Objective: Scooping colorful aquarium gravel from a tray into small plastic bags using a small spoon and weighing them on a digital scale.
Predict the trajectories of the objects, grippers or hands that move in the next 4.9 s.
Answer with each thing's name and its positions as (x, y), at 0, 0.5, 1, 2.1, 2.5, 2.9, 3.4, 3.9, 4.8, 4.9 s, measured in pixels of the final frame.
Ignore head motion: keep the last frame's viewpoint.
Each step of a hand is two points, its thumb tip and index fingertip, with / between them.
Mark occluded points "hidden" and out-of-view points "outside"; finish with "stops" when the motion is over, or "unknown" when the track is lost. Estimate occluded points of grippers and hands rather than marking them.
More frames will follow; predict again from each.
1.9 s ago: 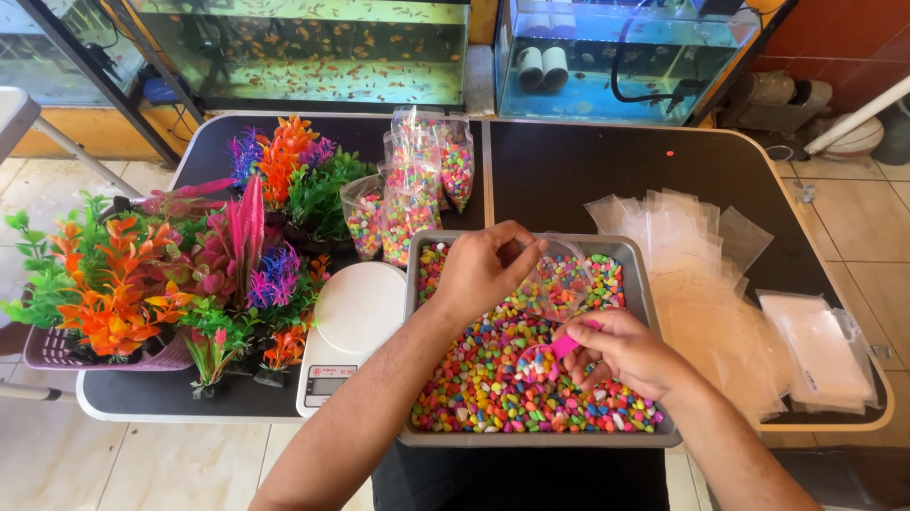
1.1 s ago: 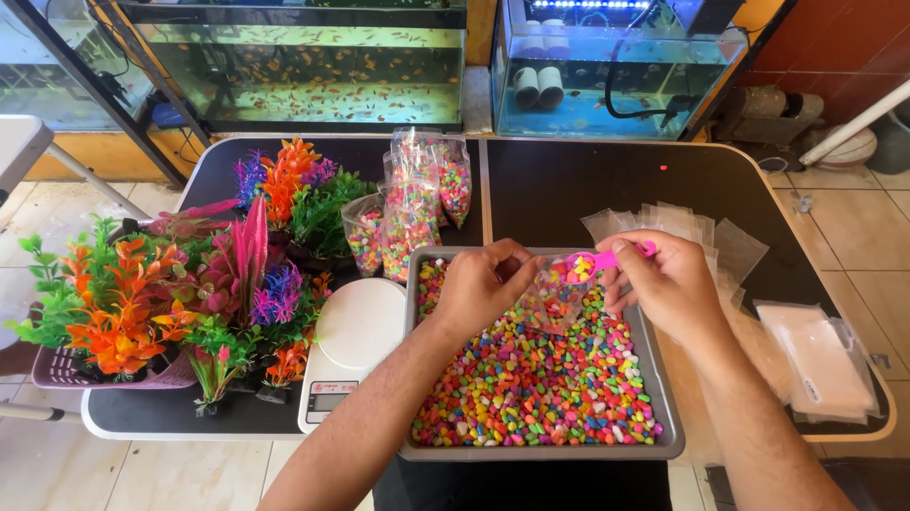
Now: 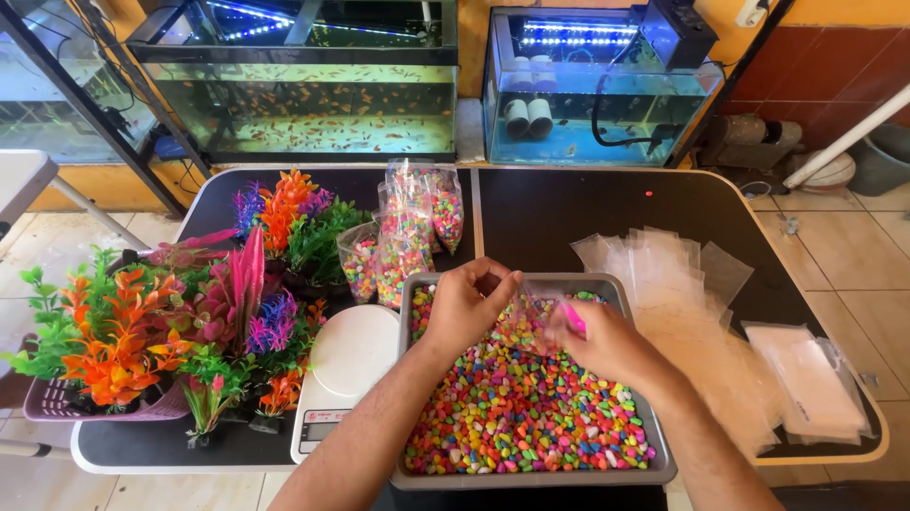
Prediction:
small pink plastic spoon: (573, 318) (610, 270) (611, 279) (607, 285) (602, 282) (609, 295) (535, 311) (511, 353) (531, 338) (545, 324)
clear plastic bag of gravel: (529, 318) (546, 280) (545, 272) (537, 270) (541, 280) (539, 270) (496, 230) (499, 232) (512, 245) (518, 249)
left hand: (519, 279)/(516, 285) (546, 338)/(555, 280) (541, 308)/(541, 296) (539, 315)/(537, 294) (537, 315)/(533, 296) (533, 315)/(534, 291) (506, 272)/(498, 252) (508, 273)/(499, 252) (518, 288)/(509, 272) (524, 291)/(515, 275)
right hand: (553, 338)/(552, 340) (581, 275)/(576, 288) (578, 269)/(573, 278) (569, 278)/(567, 280) (566, 281)/(565, 282) (597, 260)/(578, 270) (540, 300)/(529, 305) (510, 345)/(506, 365) (538, 314)/(524, 324) (556, 296)/(539, 302)

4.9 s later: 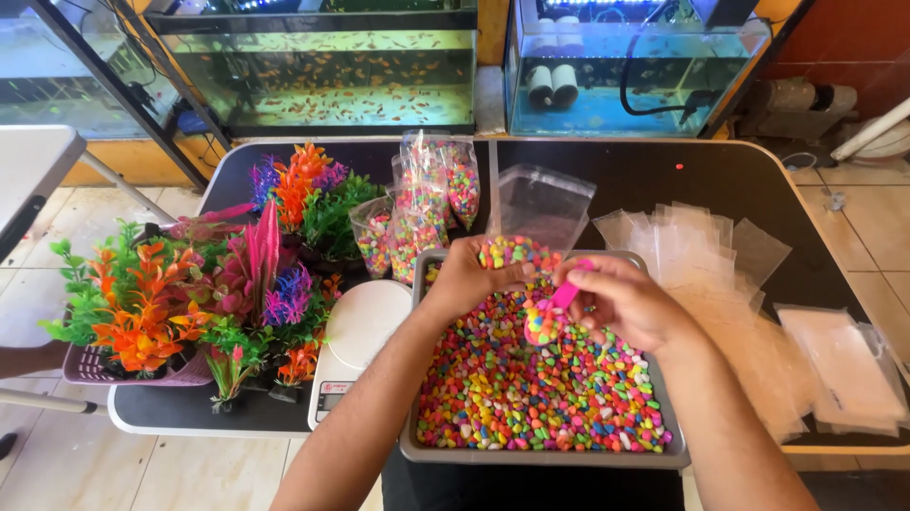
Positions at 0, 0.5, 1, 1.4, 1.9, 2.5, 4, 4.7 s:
small pink plastic spoon: (559, 302) (613, 194) (598, 200) (613, 210) (652, 225) (578, 256) (499, 280) (507, 335)
clear plastic bag of gravel: (533, 224) (544, 239) (538, 239) (536, 235) (518, 214) (524, 214) (481, 195) (492, 194)
left hand: (538, 268)/(530, 252) (544, 285)/(540, 261) (538, 285)/(535, 264) (537, 282)/(536, 267) (522, 261)/(519, 247) (530, 262)/(527, 221) (493, 223)/(483, 213) (503, 231)/(493, 219)
right hand: (572, 274)/(553, 280) (641, 170)/(624, 171) (617, 179)/(599, 179) (636, 197)/(614, 198) (693, 203)/(663, 216) (534, 264)/(538, 236) (517, 283)/(503, 276) (502, 322)/(495, 335)

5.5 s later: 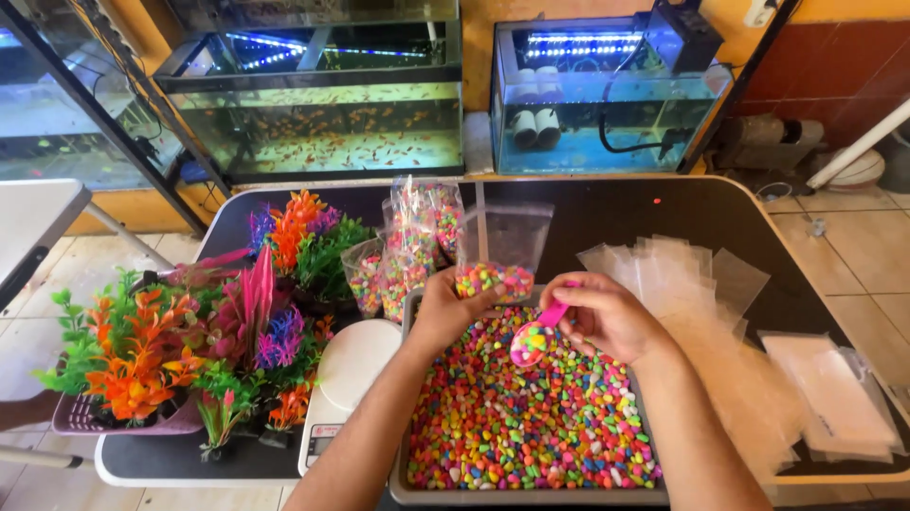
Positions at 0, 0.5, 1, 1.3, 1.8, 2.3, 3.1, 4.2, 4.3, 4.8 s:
small pink plastic spoon: (547, 321) (594, 266) (590, 271) (576, 276) (587, 274) (582, 263) (559, 299) (596, 281) (591, 295) (486, 314)
clear plastic bag of gravel: (502, 255) (536, 297) (541, 302) (540, 301) (528, 294) (521, 273) (489, 262) (523, 273) (511, 267) (466, 240)
left hand: (507, 288)/(497, 277) (528, 334)/(527, 310) (531, 338)/(530, 317) (532, 337)/(533, 317) (524, 329)/(525, 305) (521, 311)/(519, 289) (514, 326)/(509, 250) (526, 318)/(521, 303) (515, 307)/(508, 294) (487, 267)/(471, 266)
right hand: (556, 291)/(545, 297) (627, 247)/(607, 249) (607, 249)/(592, 254) (587, 257)/(573, 263) (611, 256)/(588, 258) (594, 264)/(577, 256) (519, 305)/(530, 320) (578, 258)/(568, 270) (591, 253)/(569, 278) (494, 320)/(483, 317)

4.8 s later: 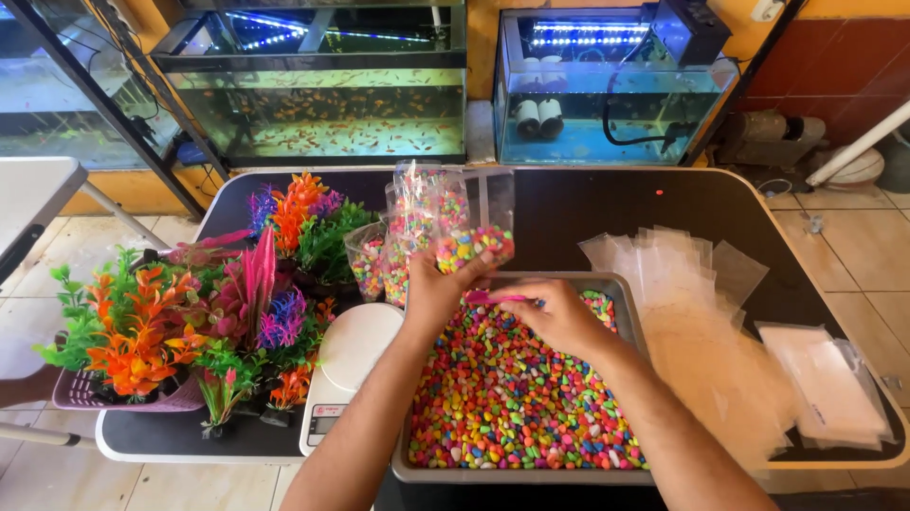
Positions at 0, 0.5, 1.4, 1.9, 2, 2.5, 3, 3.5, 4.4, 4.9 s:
small pink plastic spoon: (492, 298) (475, 356) (530, 352) (521, 341) (530, 325) (581, 232) (560, 211) (571, 230) (593, 273) (556, 267)
clear plastic bag of gravel: (473, 223) (470, 222) (485, 225) (495, 233) (498, 239) (512, 248) (523, 257) (519, 260) (480, 237) (502, 243)
left hand: (494, 251)/(477, 250) (489, 252)/(477, 250) (496, 262)/(482, 255) (504, 267)/(493, 260) (507, 274)/(497, 265) (517, 292)/(510, 271) (523, 300)/(518, 275) (527, 302)/(521, 277) (493, 265)/(489, 245) (514, 285)/(507, 249)
right hand: (499, 303)/(488, 301) (488, 349)/(473, 355) (528, 339)/(517, 344) (522, 312)/(521, 327) (535, 295)/(525, 305) (611, 208)/(595, 204) (574, 194)/(558, 193) (586, 210)/(568, 210) (595, 218)/(580, 239) (514, 282)/(511, 256)

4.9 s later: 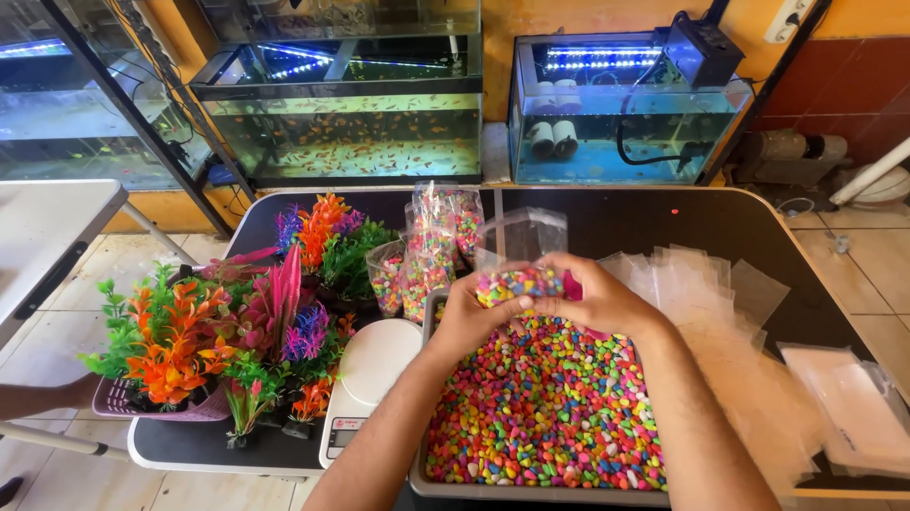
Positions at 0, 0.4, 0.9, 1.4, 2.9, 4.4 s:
small pink plastic spoon: (572, 285) (583, 303) (596, 278) (590, 279) (587, 359) (555, 306)
clear plastic bag of gravel: (519, 261) (528, 263) (522, 268) (528, 265) (492, 246) (490, 247)
left hand: (530, 302)/(524, 267) (539, 309)/(530, 275) (516, 278)/(527, 271) (537, 323)/(541, 293) (519, 286)/(505, 264) (523, 282)/(504, 263)
right hand: (531, 299)/(528, 274) (542, 291)/(539, 271) (557, 260)/(550, 269) (567, 251)/(560, 263) (553, 334)/(561, 348) (541, 283)/(549, 309)

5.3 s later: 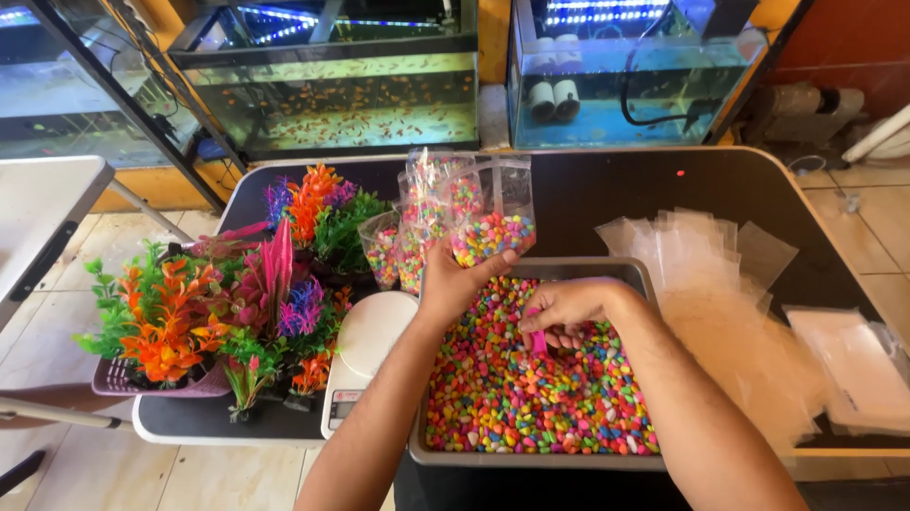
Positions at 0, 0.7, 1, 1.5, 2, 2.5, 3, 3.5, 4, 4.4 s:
small pink plastic spoon: (537, 339) (569, 264) (606, 217) (581, 219) (599, 210) (580, 214) (585, 210) (589, 248) (576, 258) (578, 259)
clear plastic bag of gravel: (492, 216) (507, 223) (527, 243) (536, 253) (531, 245) (526, 239) (523, 236) (510, 231) (521, 233) (520, 239)
left hand: (522, 252)/(501, 230) (523, 266)/(507, 246) (540, 287)/(527, 261) (545, 298)/(536, 273) (539, 290)/(530, 269) (537, 287)/(529, 268) (530, 278)/(524, 259) (525, 267)/(517, 234) (532, 284)/(524, 252) (530, 279)/(525, 248)
right hand: (521, 329)/(526, 347) (572, 222)/(563, 245) (641, 180)/(618, 193) (600, 190)/(580, 205) (624, 183)/(597, 196) (596, 193)/(572, 202) (598, 198)/(582, 197) (562, 240)/(549, 226) (531, 282)/(547, 276) (537, 268)/(539, 246)

